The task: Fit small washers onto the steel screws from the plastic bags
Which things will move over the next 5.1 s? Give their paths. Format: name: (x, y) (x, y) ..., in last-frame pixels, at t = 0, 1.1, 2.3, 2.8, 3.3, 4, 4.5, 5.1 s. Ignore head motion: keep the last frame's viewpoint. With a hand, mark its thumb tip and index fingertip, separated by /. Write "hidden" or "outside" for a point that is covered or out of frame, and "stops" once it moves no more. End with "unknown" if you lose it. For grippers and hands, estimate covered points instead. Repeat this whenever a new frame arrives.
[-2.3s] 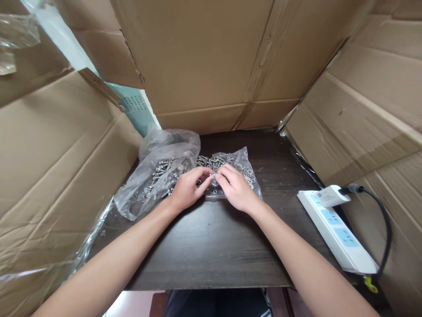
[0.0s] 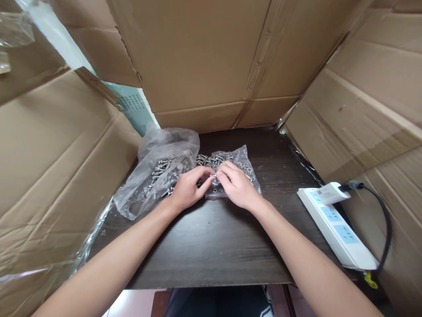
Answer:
right hand: (218, 172)/(219, 181) (217, 170)/(219, 182) (218, 171)/(220, 179) (218, 170)/(222, 184) (214, 175)/(214, 172) (214, 175)/(217, 170) (216, 178)/(215, 162) (214, 178)/(212, 170)

